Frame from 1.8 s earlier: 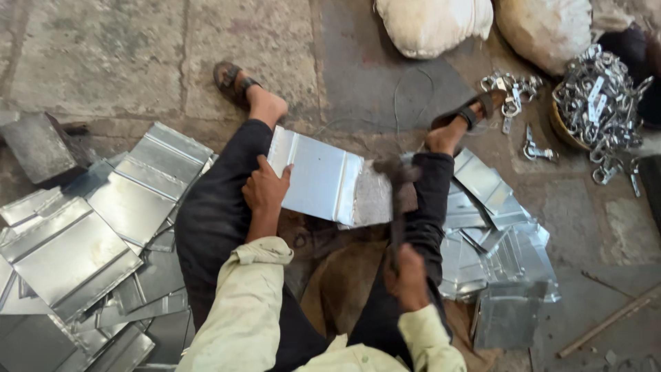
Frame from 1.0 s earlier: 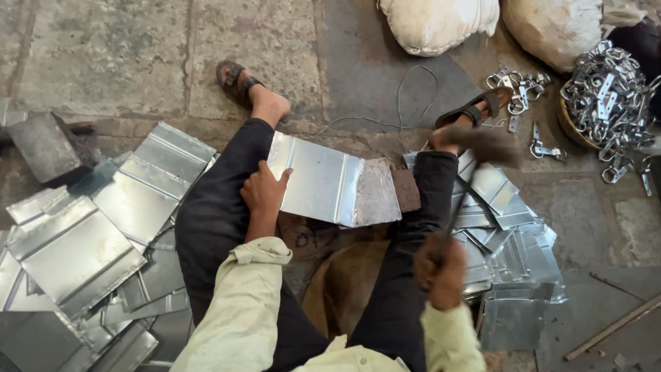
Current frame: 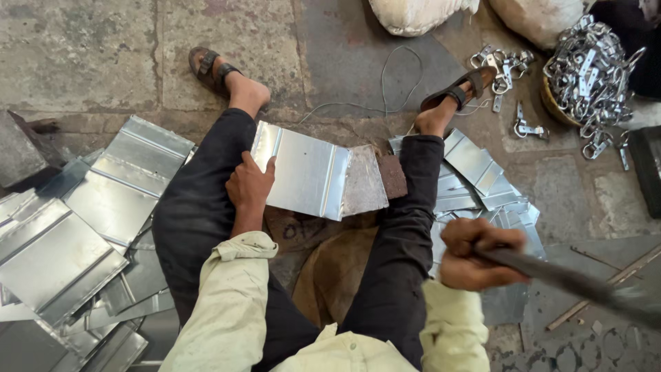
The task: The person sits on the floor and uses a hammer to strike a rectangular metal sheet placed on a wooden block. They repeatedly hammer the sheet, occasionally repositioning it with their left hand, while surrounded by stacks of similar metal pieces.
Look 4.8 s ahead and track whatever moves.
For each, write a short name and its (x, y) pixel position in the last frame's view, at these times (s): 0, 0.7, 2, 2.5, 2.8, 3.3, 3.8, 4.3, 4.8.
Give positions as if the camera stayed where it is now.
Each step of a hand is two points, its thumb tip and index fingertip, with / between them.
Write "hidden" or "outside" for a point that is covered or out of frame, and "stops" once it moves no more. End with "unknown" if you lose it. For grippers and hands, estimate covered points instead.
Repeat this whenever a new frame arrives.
hammer: (578, 284) (568, 264) (375, 180) (449, 182) (396, 172) (383, 184) (379, 195) stops
left hand: (274, 160)/(249, 163) (277, 165)/(252, 168) (277, 167)/(249, 170) (293, 190)/(249, 166) (292, 189)/(248, 166) (293, 194)/(244, 161) (292, 193)/(247, 164) stops
right hand: (518, 283)/(481, 245) (500, 262)/(463, 230) (385, 205)/(381, 223) (429, 217)/(405, 222) (400, 214)/(393, 229) (389, 207)/(382, 225) (386, 222)/(382, 238) (389, 228)/(386, 244) (388, 234)/(385, 249)

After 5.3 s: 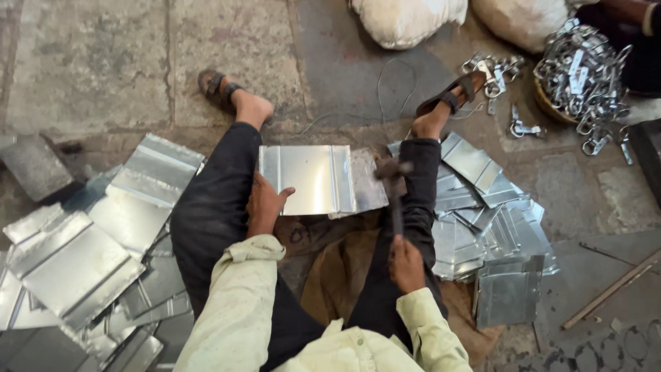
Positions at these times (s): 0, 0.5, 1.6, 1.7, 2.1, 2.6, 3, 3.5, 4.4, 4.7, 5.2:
hammer: (396, 202) (380, 206) (385, 178) (383, 188) (372, 184) (373, 203) (383, 208) (390, 220) (390, 224) (395, 236) (377, 233)
ribbed rectangular metal sheet: (307, 180) (307, 181) (314, 188) (313, 188) (312, 185) (304, 170) (301, 172) (288, 203) (358, 177) (345, 168) (329, 160)
left hand: (294, 190)/(252, 172) (294, 192)/(253, 173) (299, 200)/(259, 179) (300, 199)/(259, 180) (296, 196)/(258, 180) (290, 181)/(252, 170) (280, 186)/(254, 182) (273, 227)/(255, 216) (363, 197)/(372, 187) (357, 198)/(351, 193) (347, 171)/(347, 153)
right hand: (399, 238)/(395, 255) (386, 239)/(380, 255) (389, 214)/(385, 225) (383, 215)/(382, 221) (383, 211)/(383, 218) (387, 232)/(385, 246) (388, 238)/(387, 244) (381, 246)/(384, 242) (390, 251)/(386, 243) (398, 262)/(394, 257) (377, 227)/(371, 223)

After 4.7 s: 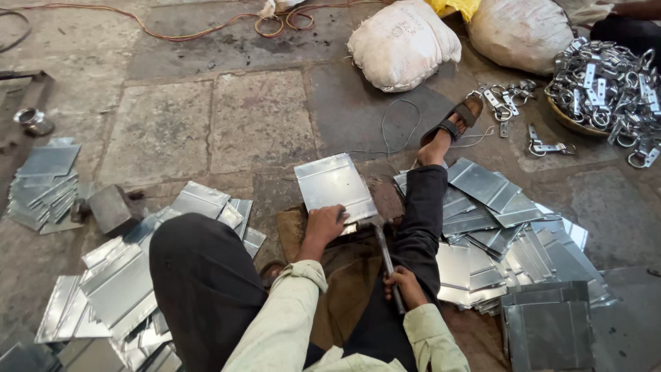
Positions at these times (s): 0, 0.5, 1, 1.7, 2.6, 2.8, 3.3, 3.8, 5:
hammer: (384, 251) (368, 249) (368, 214) (371, 204) (365, 208) (368, 207) (358, 219) (379, 205) (365, 213)
ribbed rectangular metal sheet: (335, 190) (322, 185) (323, 184) stops
left hand: (346, 216)/(342, 213) (338, 193)/(338, 179) (339, 192)/(345, 180) (340, 190)/(346, 177) (341, 190)/(347, 178) (342, 192)/(348, 178) (341, 192)/(344, 178) stops
right hand: (388, 276)/(386, 273) (367, 244)/(363, 241) (363, 220)/(372, 199) (371, 215)/(376, 194) (367, 216)/(369, 195) (360, 223)/(364, 200) (357, 229)/(361, 208) (378, 212)/(381, 200) (359, 223)/(366, 210)

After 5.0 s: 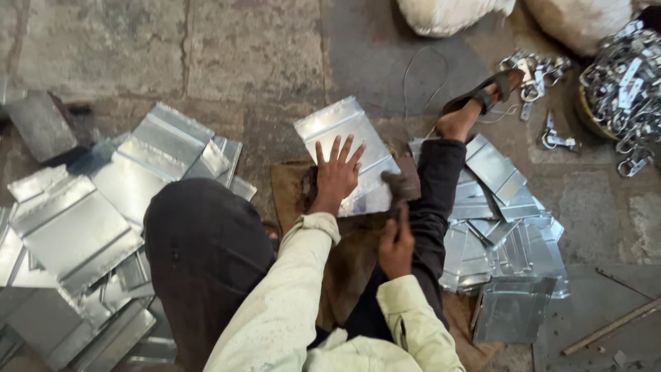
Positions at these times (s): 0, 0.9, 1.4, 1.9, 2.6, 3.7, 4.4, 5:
hammer: (397, 207) (402, 200) (408, 204) (395, 214) (393, 218) (406, 227) (408, 225) (424, 208)
left hand: (358, 164)/(363, 145) (348, 183)/(359, 145) (347, 183)/(358, 146) (349, 184)/(358, 147) (354, 185)/(359, 149) (360, 169)/(365, 142) (364, 176)/(363, 171) (365, 174)/(376, 159)
right hand: (387, 218)/(397, 202) (393, 214)/(411, 190) (399, 228)/(412, 206) (387, 229)/(400, 207) (385, 233)/(400, 211) (398, 231)/(403, 223) (405, 230)/(403, 223) (411, 216)/(426, 201)

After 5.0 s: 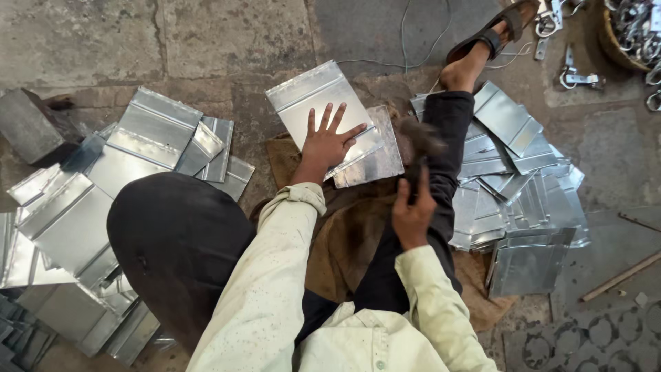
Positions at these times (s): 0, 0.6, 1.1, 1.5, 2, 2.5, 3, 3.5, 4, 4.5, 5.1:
hammer: (415, 170) (396, 158) (384, 161) (395, 159) (389, 167) (391, 165) (373, 165) (373, 175) (398, 167) (388, 165) (360, 178)
ribbed rectangular metal sheet: (324, 119) (322, 111) (320, 110) (323, 113) (328, 121) (331, 115) (335, 109) (342, 112) (340, 111) stops
left hand: (354, 140)/(365, 123) (354, 132)/(366, 115) (353, 133)/(364, 117) (354, 133)/(365, 115) (323, 123)/(287, 124) (323, 115)/(286, 114) (325, 112)/(289, 112) (331, 114)/(302, 115) (328, 117)/(298, 116) (327, 115)/(293, 113) (326, 113)/(291, 111)
right hand: (402, 180)/(418, 162) (391, 179)/(399, 166) (388, 172)/(395, 161) (389, 177)/(397, 167) (388, 175)/(393, 171) (383, 180)/(390, 169) (373, 181)/(382, 170) (367, 191)/(375, 179) (389, 187)/(397, 174) (385, 177)/(393, 168) (362, 195)/(370, 185)

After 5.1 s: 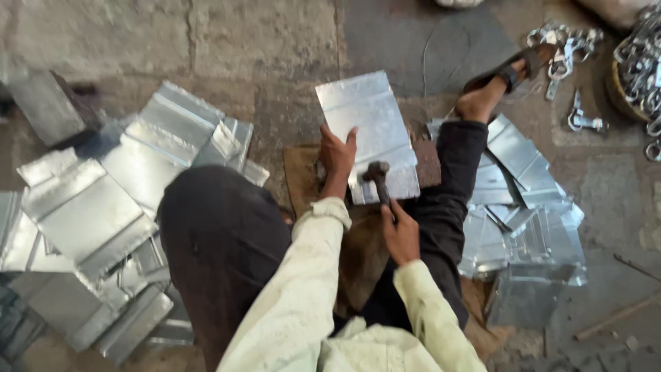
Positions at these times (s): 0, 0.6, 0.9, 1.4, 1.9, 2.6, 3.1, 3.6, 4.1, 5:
hammer: (383, 193) (386, 197) (395, 199) (378, 204) (378, 204) (378, 204) (378, 204) (378, 204) (378, 204) (392, 181)
ribbed rectangular metal sheet: (365, 126) (320, 123) (261, 144) (216, 134) stops
ribbed rectangular metal sheet: (483, 243) (483, 243) (483, 243) (483, 243) (486, 232) (462, 217) (472, 264) (533, 247) (390, 138) (374, 133)
left hand: (357, 128)/(323, 122) (303, 130)/(280, 131) (258, 158)/(240, 165) (294, 158)/(275, 161) (318, 180)/(298, 184) (310, 166)/(301, 166) (317, 162)/(298, 161) (338, 155)/(341, 157) (341, 153)/(340, 148) (336, 153)/(311, 147)
right hand: (386, 211)/(395, 202) (379, 211)/(389, 211) (389, 216)/(402, 205) (473, 223)/(494, 225) (484, 247)/(498, 254) (465, 235)/(467, 236) (497, 259)/(496, 263) (534, 238)/(545, 244) (387, 199)/(388, 185) (391, 169)/(384, 174)

